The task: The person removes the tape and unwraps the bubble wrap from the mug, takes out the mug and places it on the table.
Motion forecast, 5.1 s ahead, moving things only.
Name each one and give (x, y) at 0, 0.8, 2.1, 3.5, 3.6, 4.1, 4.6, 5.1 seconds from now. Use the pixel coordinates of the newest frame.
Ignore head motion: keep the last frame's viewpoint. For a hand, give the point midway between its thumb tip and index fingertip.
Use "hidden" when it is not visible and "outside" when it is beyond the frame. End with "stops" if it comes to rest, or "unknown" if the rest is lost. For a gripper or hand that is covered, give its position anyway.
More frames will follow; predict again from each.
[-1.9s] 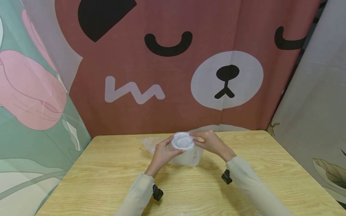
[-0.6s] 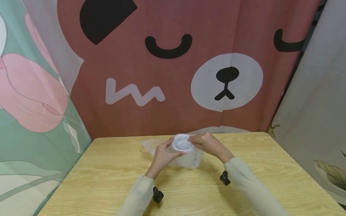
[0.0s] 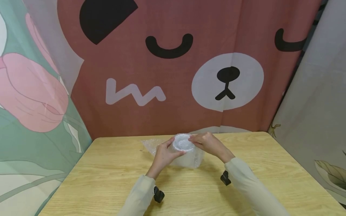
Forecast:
right hand: (192, 142) (192, 142) (193, 139) (194, 134) (195, 134) (197, 132) (198, 131) (201, 134)

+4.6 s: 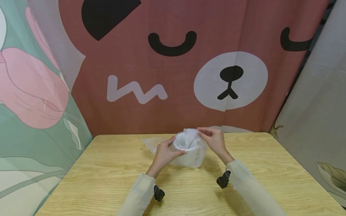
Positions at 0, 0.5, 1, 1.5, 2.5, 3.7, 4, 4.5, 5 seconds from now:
right hand: (199, 131) (203, 134) (201, 141) (199, 142) (202, 139) (206, 142) (205, 148) (206, 144) (207, 144)

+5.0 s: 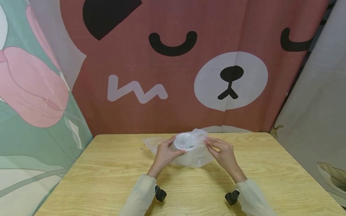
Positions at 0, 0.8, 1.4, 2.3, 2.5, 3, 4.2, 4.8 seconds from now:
clear bubble wrap sheet: (188, 151) (189, 151) (189, 151) (190, 151) (190, 150) (192, 150) (194, 149) (196, 149)
right hand: (207, 143) (209, 145) (210, 145) (215, 142) (218, 141) (222, 141) (226, 139) (229, 140)

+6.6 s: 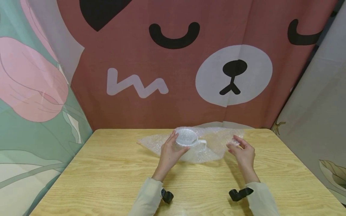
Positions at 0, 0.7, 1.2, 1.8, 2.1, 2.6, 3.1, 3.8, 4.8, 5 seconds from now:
right hand: (233, 140) (233, 139) (237, 137) (242, 134) (244, 131) (229, 129) (205, 134) (202, 136) (204, 138) (205, 139)

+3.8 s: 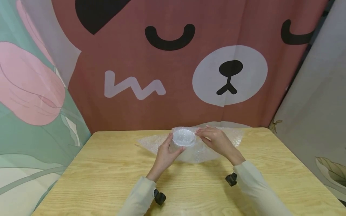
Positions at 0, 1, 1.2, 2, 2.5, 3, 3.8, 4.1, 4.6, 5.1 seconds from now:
clear bubble wrap sheet: (194, 147) (194, 147) (195, 147) (195, 147) (195, 146) (195, 144) (198, 140) stops
right hand: (199, 136) (201, 137) (202, 139) (201, 133) (202, 131) (203, 128) (208, 121) (210, 120) stops

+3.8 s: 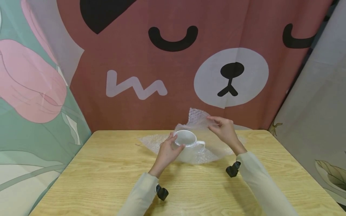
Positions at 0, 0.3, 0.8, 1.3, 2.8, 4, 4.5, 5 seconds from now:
left hand: (182, 140) (182, 140) (182, 140) (182, 140) (182, 141) (181, 139) (176, 133) (174, 131)
right hand: (209, 122) (211, 121) (212, 119) (213, 120) (219, 126) (217, 140) (215, 138) (209, 140)

